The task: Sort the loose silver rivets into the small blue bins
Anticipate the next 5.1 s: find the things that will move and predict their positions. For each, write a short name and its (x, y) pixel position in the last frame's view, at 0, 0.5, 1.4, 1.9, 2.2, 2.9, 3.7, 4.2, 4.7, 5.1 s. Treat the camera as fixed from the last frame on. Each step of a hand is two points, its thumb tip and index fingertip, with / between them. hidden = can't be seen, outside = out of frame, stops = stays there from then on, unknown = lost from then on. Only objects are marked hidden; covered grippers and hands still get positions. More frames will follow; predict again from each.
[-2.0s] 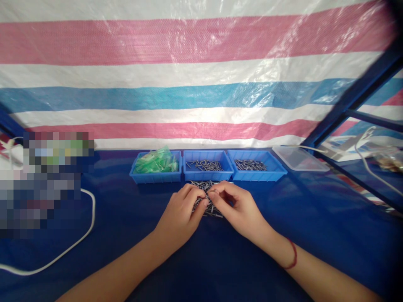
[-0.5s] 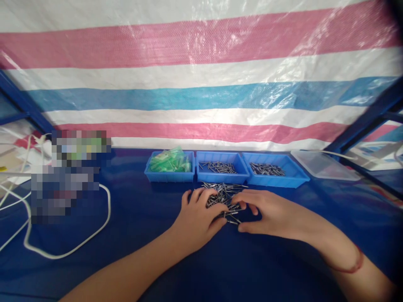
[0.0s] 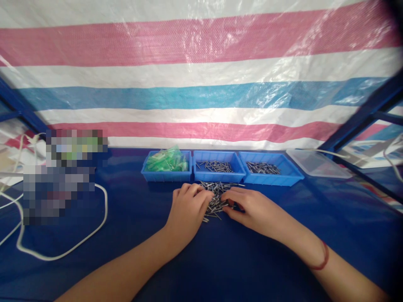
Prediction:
silver rivet: hidden (219, 192) (220, 193) (219, 189) (259, 156) hidden hidden hidden hidden hidden
left hand: (210, 198)/(214, 200) (214, 198)/(217, 195) (217, 200)/(218, 201) (212, 193)/(212, 194) (216, 202)/(217, 198) (204, 221)/(200, 203) (208, 197)/(210, 195) (210, 189)/(211, 184) (213, 192)/(213, 190) (213, 194)/(215, 192)
right hand: (227, 208)/(222, 208) (222, 193)/(222, 197) (224, 192)/(222, 195) (227, 191)/(225, 194) (266, 161)/(264, 161) (227, 211)/(222, 210) (224, 201)/(218, 199) (218, 200)/(215, 202) stops

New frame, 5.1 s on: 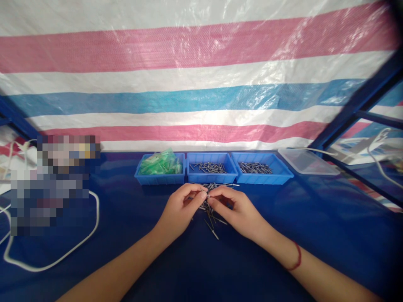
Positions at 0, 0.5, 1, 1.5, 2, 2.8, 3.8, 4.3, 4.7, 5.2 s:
silver rivet: (208, 195) (209, 195) (255, 156) hidden hidden hidden hidden hidden hidden hidden
silver rivet: hidden hidden hidden hidden (207, 186) (212, 196) (250, 155) hidden hidden hidden
silver rivet: hidden hidden hidden hidden hidden hidden (214, 232) (215, 231) (211, 203) (208, 201)
left hand: (205, 196)/(206, 194) (204, 195)/(207, 193) (199, 200)/(201, 196) (198, 205)/(197, 207) (200, 190)/(203, 189) (210, 201)/(213, 205) (207, 214)/(211, 215) (212, 228)/(211, 229) (207, 204)/(210, 207) (207, 198)/(207, 200)
right hand: (209, 200)/(207, 204) (211, 199)/(211, 200) (258, 159)/(256, 160) (221, 199)/(219, 203) (213, 196)/(215, 190) (216, 195)/(215, 200) (256, 161)/(254, 163) (228, 185)/(224, 186) (211, 208)/(217, 219) (208, 206)/(210, 215)

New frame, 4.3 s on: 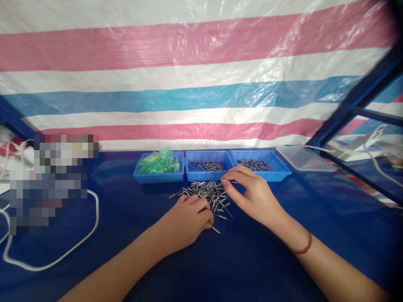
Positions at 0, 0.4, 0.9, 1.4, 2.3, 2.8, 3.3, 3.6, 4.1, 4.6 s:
silver rivet: (214, 228) (210, 201) (207, 198) (208, 193) hidden hidden hidden hidden hidden hidden
left hand: (211, 225)/(210, 226) (205, 201)/(209, 204) (205, 196)/(206, 197) (203, 192)/(205, 192) (195, 206)/(186, 191) (198, 200)/(200, 196) (199, 195)/(200, 198) (205, 199)/(204, 201) (211, 203)/(208, 206) (205, 196)/(204, 197)
right hand: (226, 182)/(222, 184) (209, 206)/(215, 216) (207, 204)/(209, 212) (210, 198)/(212, 201) (239, 170)/(236, 166) (217, 209)/(210, 204) (215, 199)/(212, 198) (212, 193)/(213, 196) (211, 197)/(209, 201) (214, 194)/(212, 198)

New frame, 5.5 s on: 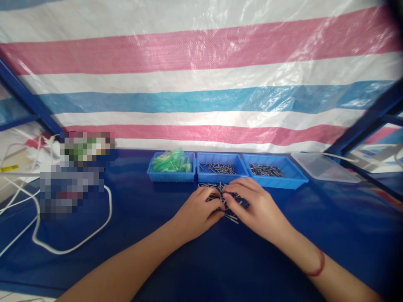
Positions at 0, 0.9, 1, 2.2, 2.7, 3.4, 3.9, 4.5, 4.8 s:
silver rivet: hidden (219, 195) (217, 195) (219, 194) (245, 169) hidden hidden hidden hidden
left hand: (223, 213)/(226, 209) (215, 194)/(216, 197) (213, 193)/(215, 195) (215, 193)/(215, 194) (213, 196)/(216, 191) (211, 198)/(211, 199) (215, 195)/(217, 194) stops
right hand: (229, 195)/(224, 195) (224, 198)/(222, 200) (222, 199)/(221, 203) (223, 197)/(221, 201) (257, 173)/(251, 174) (231, 189)/(227, 193) (226, 191)/(226, 195) (226, 193)/(223, 195) (225, 194)/(222, 196)

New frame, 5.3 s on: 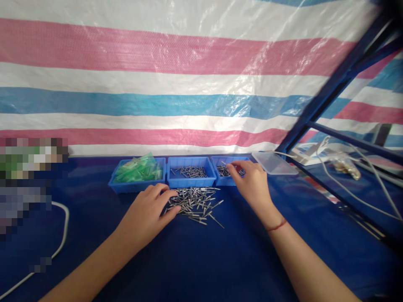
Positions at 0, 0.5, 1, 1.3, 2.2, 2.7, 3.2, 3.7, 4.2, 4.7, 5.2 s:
silver rivet: hidden hidden hidden (182, 200) (190, 201) (208, 173) hidden hidden hidden hidden hidden
silver rivet: hidden hidden hidden hidden hidden hidden (139, 234) (181, 214) (188, 206) (189, 206) (185, 206)
left hand: (177, 206)/(177, 196) (181, 210)/(182, 211) (177, 209)/(178, 209) (182, 203)/(182, 202) (185, 206)/(186, 207) (179, 200)/(182, 185) (136, 238)/(141, 231) (177, 216)/(180, 217) (186, 211)/(185, 213) (189, 212)/(187, 210) (185, 209)/(185, 210)
right hand: (231, 166)/(231, 167) (210, 183)/(207, 187) (202, 194)/(199, 201) (199, 196)/(197, 201) (194, 201)/(192, 203) (216, 178)/(215, 185) (219, 174)/(217, 173) (192, 213)/(192, 210) (189, 208)/(194, 211) (191, 207)/(194, 212) (193, 204)/(192, 208)

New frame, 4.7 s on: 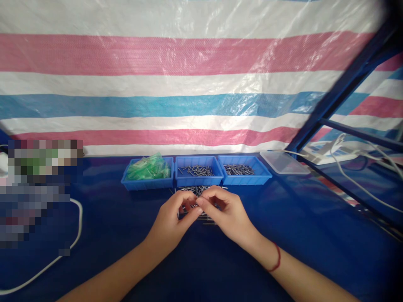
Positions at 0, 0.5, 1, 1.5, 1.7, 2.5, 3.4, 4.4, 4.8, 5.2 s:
silver rivet: (197, 201) (193, 201) (225, 164) hidden hidden hidden hidden hidden hidden hidden
left hand: (198, 207)/(196, 206) (194, 205)/(193, 205) (198, 214)/(199, 201) (206, 227)/(207, 224) (202, 220)/(202, 221) (195, 206)/(194, 208) (191, 199)/(189, 191) (200, 219)/(201, 220) (194, 205)/(195, 206) (193, 203)/(194, 197)
right hand: (199, 202)/(202, 207) (202, 200)/(200, 203) (230, 170)/(229, 173) (213, 189)/(210, 191) (205, 204)/(204, 210) (197, 200)/(198, 204) (193, 206)/(193, 208) (232, 172)/(231, 164) (201, 205)/(197, 203) (198, 209)/(198, 215)

